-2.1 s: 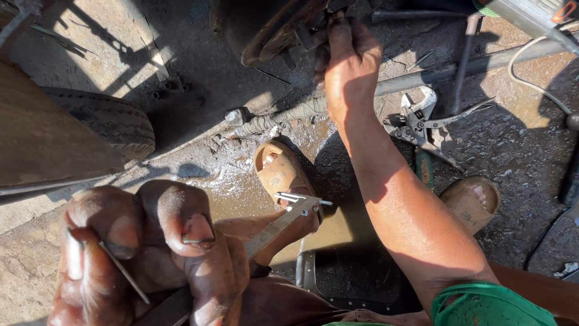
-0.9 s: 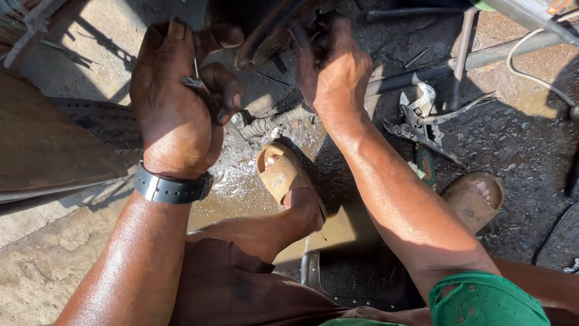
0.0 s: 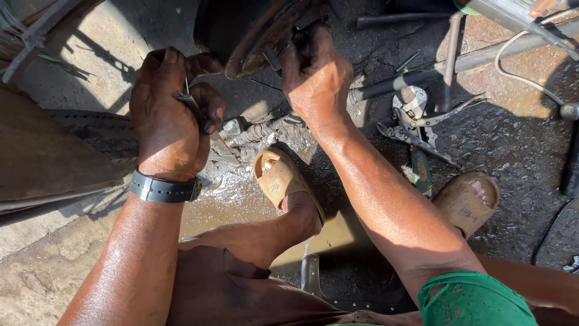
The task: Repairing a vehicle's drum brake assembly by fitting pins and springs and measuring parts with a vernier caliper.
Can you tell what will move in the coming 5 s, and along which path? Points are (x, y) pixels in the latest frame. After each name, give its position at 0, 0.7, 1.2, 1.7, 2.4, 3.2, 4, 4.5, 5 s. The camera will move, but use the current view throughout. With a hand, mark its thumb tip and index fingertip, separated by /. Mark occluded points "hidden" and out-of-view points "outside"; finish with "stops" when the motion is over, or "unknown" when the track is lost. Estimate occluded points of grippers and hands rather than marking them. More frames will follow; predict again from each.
steel vernier caliper: (204, 122) (204, 119) (193, 119) (199, 132) (360, 133) (351, 121) (359, 118) (435, 129) (472, 126)
thin metal pin: (186, 84) (186, 82) (172, 82) (173, 95) hidden hidden hidden hidden (339, 159)
left hand: (165, 55)/(177, 59) (166, 56)/(181, 57) (149, 54)/(164, 47) (149, 72)/(163, 74) (295, 173)/(299, 164) (341, 266)/(332, 254) (326, 257)/(318, 250) (306, 189)/(316, 188) (331, 145)/(338, 143)
right hand: (292, 39)/(300, 42) (291, 39)/(284, 35) (286, 52)/(288, 39) (282, 85)/(281, 75) (356, 120)/(345, 124) (347, 113)/(335, 118) (356, 113)/(345, 114) (433, 128)/(435, 106) (475, 127)/(484, 112)

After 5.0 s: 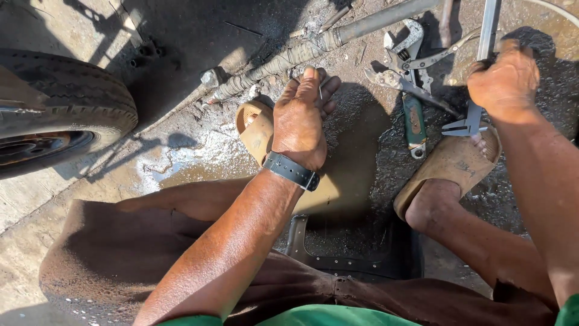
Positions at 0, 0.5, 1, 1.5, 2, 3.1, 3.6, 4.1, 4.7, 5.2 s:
thin metal pin: (319, 91) (286, 42) (275, 13) outside hidden hidden hidden hidden hidden hidden
left hand: (308, 72)/(319, 73) (273, 37)/(289, 31) (264, 23)/(276, 19) (259, 7)/outside (264, 3)/outside (275, 1)/outside (277, 14)/outside (288, 12)/outside (282, 9)/outside (284, 8)/outside
right hand: (485, 65)/(497, 47) (302, 64)/(291, 37) (280, 14)/(280, 8) outside outside outside outside outside outside outside

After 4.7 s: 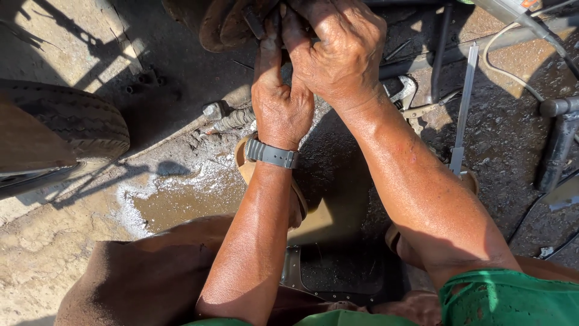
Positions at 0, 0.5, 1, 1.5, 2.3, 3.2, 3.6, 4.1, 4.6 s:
thin metal pin: hidden hidden (308, 69) (193, 63) (187, 16) (191, 14) (190, 11) (196, 17) (299, 60)
left hand: (309, 59)/(283, 21) (309, 56)/(282, 16) (280, 52)/(293, 45) (178, 73)/(188, 71) (159, 30)/(159, 9) (163, 32)/(164, 17) (162, 33)/(164, 16) (168, 38)/(171, 22) (290, 72)/(279, 63)
right hand: (290, 11)/(293, 5) (306, 0)/(309, 8) (322, 40)/(318, 38) (280, 18)/(282, 5) (279, 4)/(274, 7) outside/(274, 12) (284, 1)/(277, 6) outside/(279, 7) (307, 73)/(302, 54)

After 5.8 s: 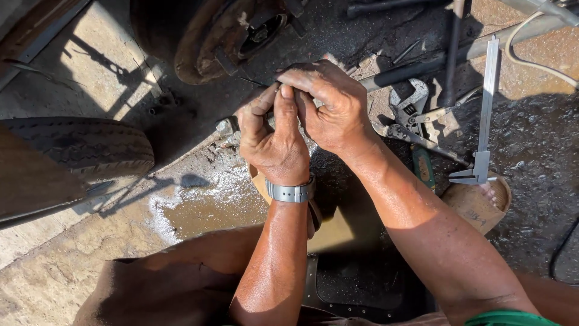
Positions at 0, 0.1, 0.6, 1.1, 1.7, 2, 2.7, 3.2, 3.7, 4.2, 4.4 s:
thin metal pin: (287, 75) (289, 74) hidden hidden hidden hidden hidden (274, 33) (320, 52) (323, 50) (313, 58)
left hand: (289, 94)/(280, 90) (278, 92)/(267, 80) (263, 50)/(277, 36) (274, 68)/(280, 49) (285, 72)/(285, 50) (283, 71)/(278, 49) (287, 70)/(271, 46) (277, 70)/(261, 48) (267, 62)/(241, 40) (280, 63)/(241, 41) (282, 60)/(244, 40)
right hand: (291, 88)/(285, 77) (295, 80)/(290, 59) (296, 51)/(298, 42) (277, 34)/(275, 27) (278, 35)/(271, 34) (271, 37)/(260, 39) (268, 40)/(271, 45) (288, 40)/(284, 38) (329, 66)/(333, 57) (334, 63)/(336, 54) (325, 67)/(328, 60)

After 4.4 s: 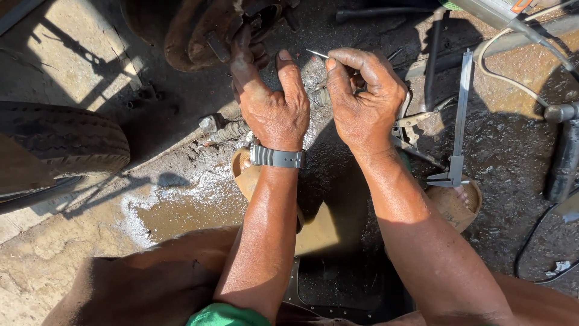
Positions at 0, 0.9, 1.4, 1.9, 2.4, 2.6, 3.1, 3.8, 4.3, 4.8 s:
thin metal pin: (318, 54) hidden hidden hidden hidden (300, 55) hidden hidden hidden hidden
left hand: (285, 56)/(246, 32) (287, 69)/(252, 39) (291, 73)/(276, 51) (289, 72)/(267, 50) (276, 77)/(262, 48) (273, 75)/(255, 46) (275, 70)/(261, 38) (251, 131)/(254, 94) (200, 118)/(157, 66) (217, 95)/(169, 9)
right hand: (329, 64)/(333, 57) (271, 42)/(274, 45) (268, 45)/(270, 48) (254, 29)/(259, 32) (279, 34)/(281, 36) (313, 57)/(319, 48) (295, 43)/(284, 37) (268, 34)/(275, 24) (270, 29)/(273, 25) (271, 31)/(286, 19)

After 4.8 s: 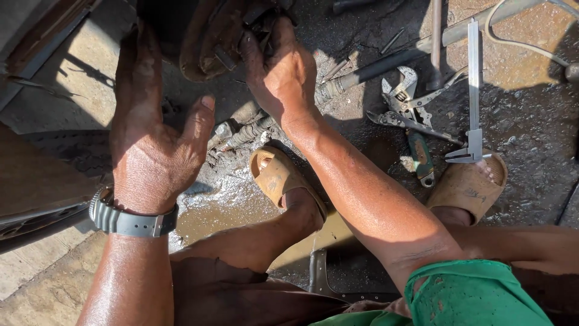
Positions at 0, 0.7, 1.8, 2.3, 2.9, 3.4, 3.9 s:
thin metal pin: hidden hidden (274, 68) (252, 33) hidden hidden hidden
right hand: (251, 41)/(263, 29) (249, 32)/(253, 31) (285, 69)/(284, 60) (266, 47)/(263, 37) (264, 47)/(262, 47) (261, 52)/(260, 46) (270, 55)/(268, 49)

